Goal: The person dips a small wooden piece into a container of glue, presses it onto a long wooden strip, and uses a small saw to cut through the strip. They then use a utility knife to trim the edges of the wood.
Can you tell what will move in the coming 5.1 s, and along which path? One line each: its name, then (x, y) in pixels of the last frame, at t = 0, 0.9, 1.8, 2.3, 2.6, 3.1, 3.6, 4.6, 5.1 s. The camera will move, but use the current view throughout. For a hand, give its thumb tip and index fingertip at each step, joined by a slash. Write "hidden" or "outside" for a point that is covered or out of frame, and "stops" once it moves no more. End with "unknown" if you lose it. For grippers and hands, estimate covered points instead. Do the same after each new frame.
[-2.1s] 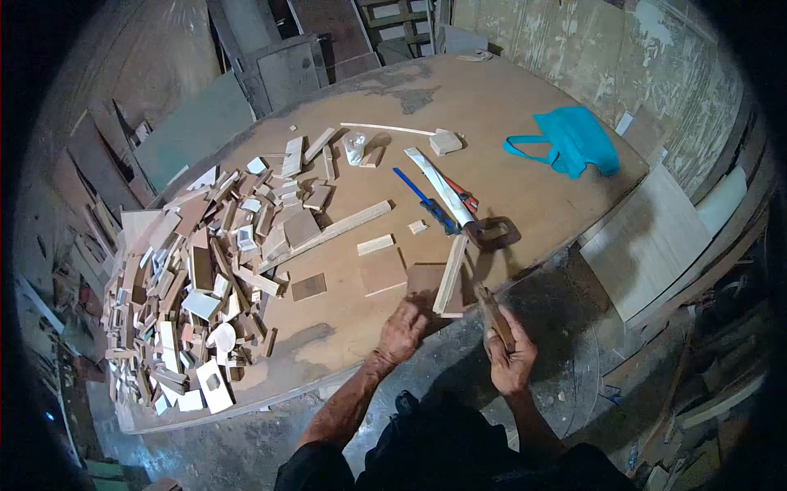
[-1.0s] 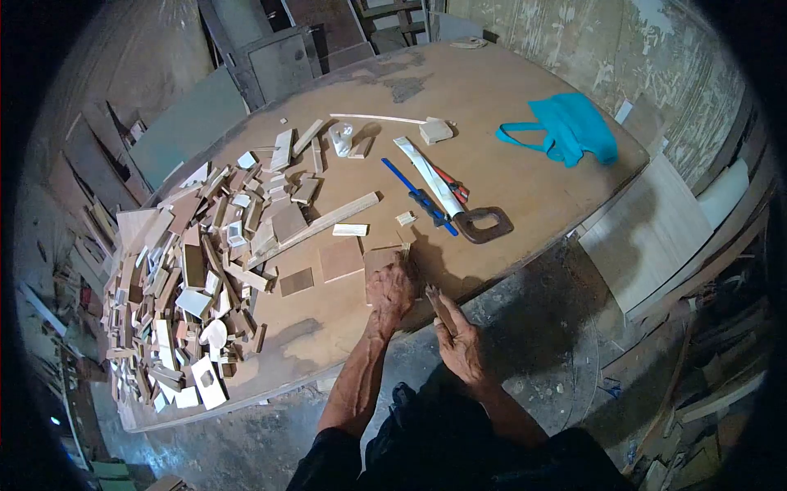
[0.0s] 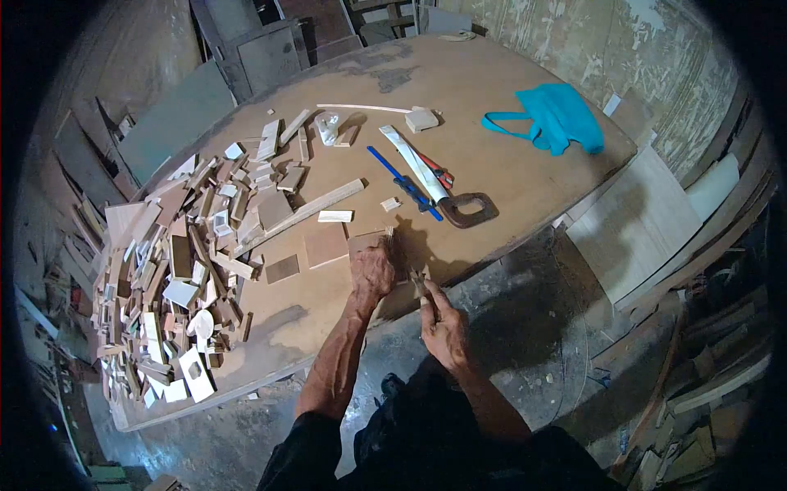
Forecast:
small saw with dark narrow blade and wooden handle: (414, 277) (412, 276) (412, 276) (405, 257) (413, 279) (404, 258) (407, 268) (404, 261) (407, 268)
right hand: (427, 300)/(426, 283) (421, 299)/(423, 279) (422, 302)/(424, 281) (420, 283)/(420, 267) (419, 299)/(421, 278) (415, 280)/(416, 262) (416, 289)/(418, 269) stops

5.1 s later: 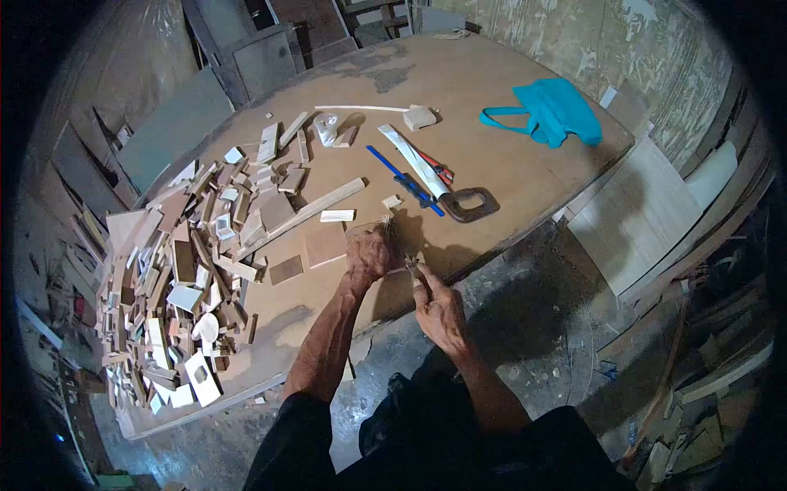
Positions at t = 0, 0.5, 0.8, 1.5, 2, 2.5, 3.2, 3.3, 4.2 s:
small saw with dark narrow blade and wooden handle: (411, 263) (400, 248) (407, 265) (402, 254) (401, 251) (399, 250) (403, 249) stops
right hand: (418, 285)/(418, 264) (405, 261)/(405, 246) (415, 289)/(417, 269) (410, 273)/(409, 256) (409, 271)/(409, 256) (405, 270)/(408, 250) (411, 268)/(413, 253) stops

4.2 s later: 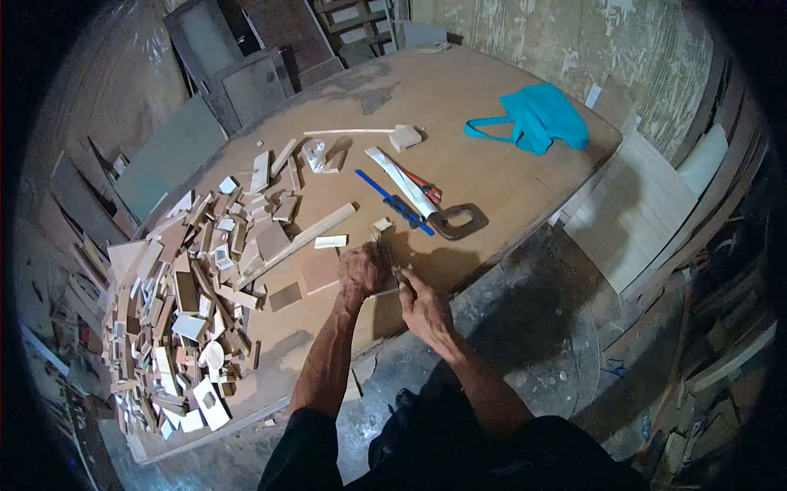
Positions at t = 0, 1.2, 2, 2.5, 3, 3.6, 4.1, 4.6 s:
short pale wooden strip: (376, 252) (372, 254) (367, 265) (357, 261) (367, 267) (339, 274) (330, 264) (330, 253)
small saw with dark narrow blade and wooden handle: (396, 270) (397, 277) (410, 274) (410, 269) (417, 277) (369, 240) (367, 252) (367, 252)
left hand: (376, 259)/(373, 249) (371, 262)/(367, 256) (363, 263)/(359, 247) (357, 255)/(361, 251) (366, 266)/(362, 266) (341, 261)/(343, 266) (331, 258)/(334, 256) (331, 251)/(337, 248)
right hand: (404, 287)/(404, 273) (408, 296)/(407, 283) (421, 291)/(418, 273) (423, 290)/(425, 270) (431, 298)/(432, 279) (380, 274)/(384, 253) (406, 214)/(410, 210) (428, 188)/(436, 183)

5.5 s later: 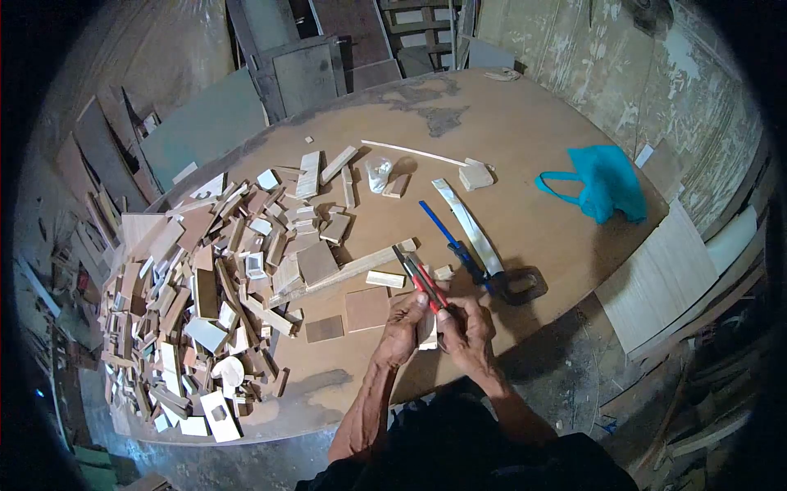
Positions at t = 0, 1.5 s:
short pale wooden strip: (427, 322) (399, 341)
red utility knife: (422, 282) (396, 333)
left hand: (421, 294)/(440, 289) (386, 329)/(415, 327)
right hand: (439, 315)/(447, 305) (407, 355)/(410, 339)

